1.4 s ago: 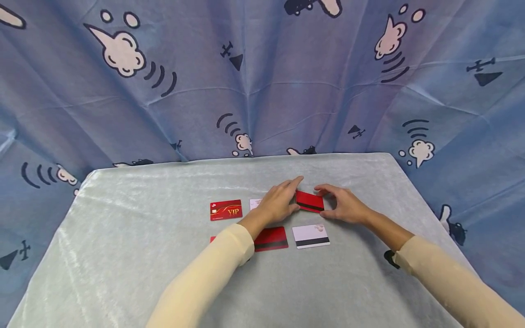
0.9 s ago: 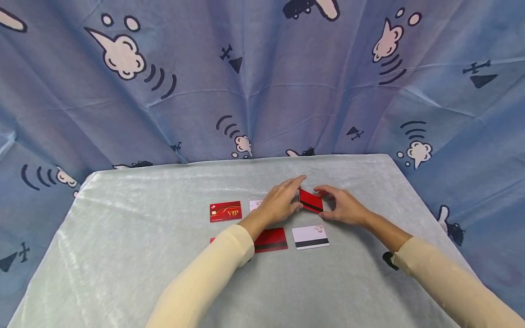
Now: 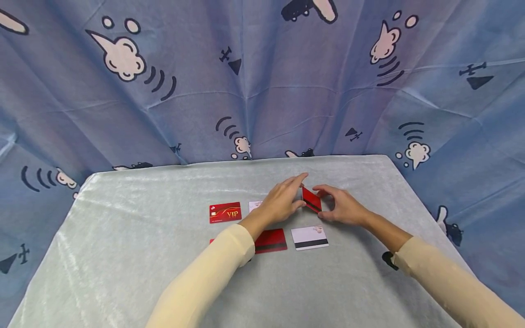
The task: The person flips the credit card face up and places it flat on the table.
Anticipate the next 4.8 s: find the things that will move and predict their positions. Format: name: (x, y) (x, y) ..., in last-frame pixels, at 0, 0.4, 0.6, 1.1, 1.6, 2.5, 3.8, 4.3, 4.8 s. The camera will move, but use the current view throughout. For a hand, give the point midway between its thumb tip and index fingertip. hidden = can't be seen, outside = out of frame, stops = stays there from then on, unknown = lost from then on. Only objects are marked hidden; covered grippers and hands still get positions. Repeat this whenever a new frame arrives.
red and white circle-patterned card: (312, 200) (312, 199) (312, 199) (313, 199) (310, 188) (303, 188) (303, 192) (303, 193) (303, 196)
left hand: (315, 187) (316, 188) (317, 189) (315, 188) (310, 186) (310, 186) (308, 188) (302, 188) (300, 189)
right hand: (323, 201) (319, 198) (319, 197) (318, 195) (317, 185) (310, 184) (311, 177) (316, 182) (321, 190)

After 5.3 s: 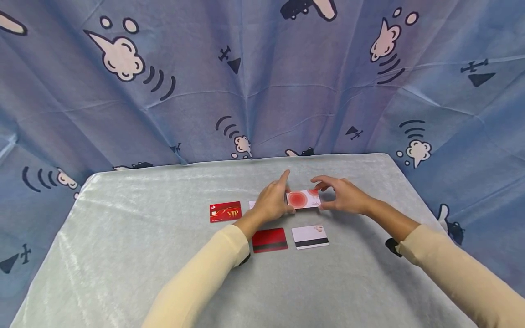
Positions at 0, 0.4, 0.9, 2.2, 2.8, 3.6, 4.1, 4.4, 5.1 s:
left hand: (301, 189) (301, 192) (302, 195) (311, 217) (312, 228) (311, 228) (312, 228) (314, 226) (320, 223)
right hand: (323, 194) (323, 198) (321, 201) (321, 216) (329, 230) stops

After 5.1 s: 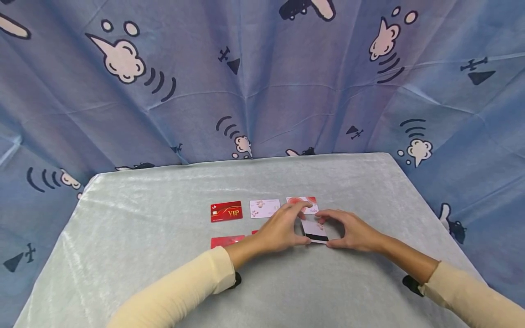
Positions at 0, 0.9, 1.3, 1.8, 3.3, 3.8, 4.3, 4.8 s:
right hand: (328, 229) (327, 228) (323, 224) (321, 224) (317, 212) (317, 212) (314, 207) (320, 205)

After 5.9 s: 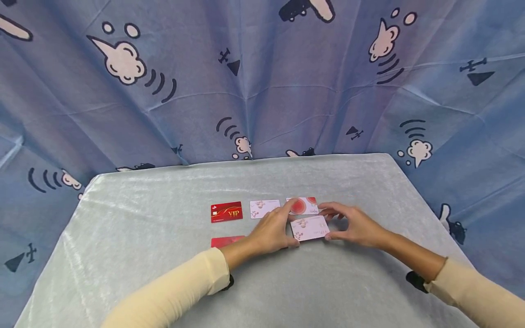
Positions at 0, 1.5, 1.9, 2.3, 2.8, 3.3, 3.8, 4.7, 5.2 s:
white floral card: (310, 228) (308, 232) (307, 232) (293, 231) stops
left hand: (307, 220) (309, 225) (305, 225) (291, 224) (273, 230) stops
right hand: (330, 222) (325, 229) (323, 228) (315, 228) (303, 230) (294, 233) (290, 235) stops

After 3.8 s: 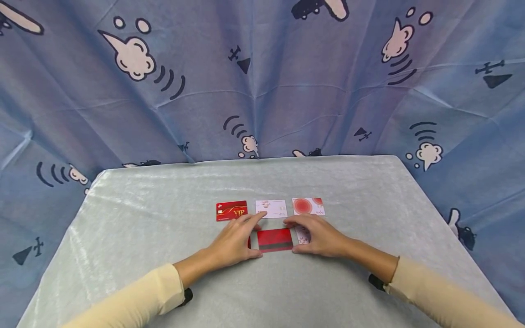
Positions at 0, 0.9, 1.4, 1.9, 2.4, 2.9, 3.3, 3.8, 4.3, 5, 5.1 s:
red VIP card: (275, 240) (276, 238) (277, 238) (279, 236) (282, 234) (284, 234) (285, 235) (286, 233) (285, 232) (285, 228) (285, 227)
left hand: (274, 232) (276, 231) (277, 230) (281, 227) (286, 224) (289, 224) (289, 224) (289, 224) (290, 224) (284, 221) (285, 223)
right hand: (296, 236) (296, 235) (296, 235) (296, 235) (296, 235) (297, 235) (293, 232) (288, 233) (287, 232) (287, 225) (287, 225)

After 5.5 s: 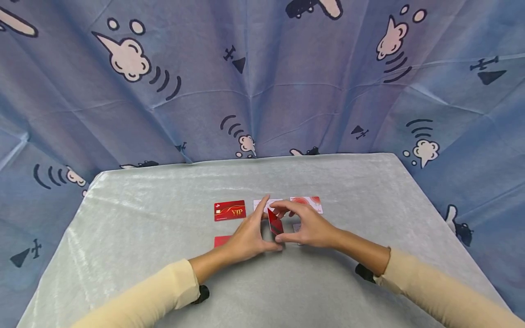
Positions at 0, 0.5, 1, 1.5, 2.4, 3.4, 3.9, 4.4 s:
red VIP card: (276, 224) (276, 225) (276, 226) (274, 224) (276, 226) (274, 231) (273, 234) (273, 237)
left hand: (286, 219) (288, 219) (289, 221) (292, 226) (280, 221) (272, 223) (271, 225) (272, 229)
right hand: (281, 222) (281, 223) (279, 221) (278, 218) (289, 216) (295, 225) (295, 229) (293, 232)

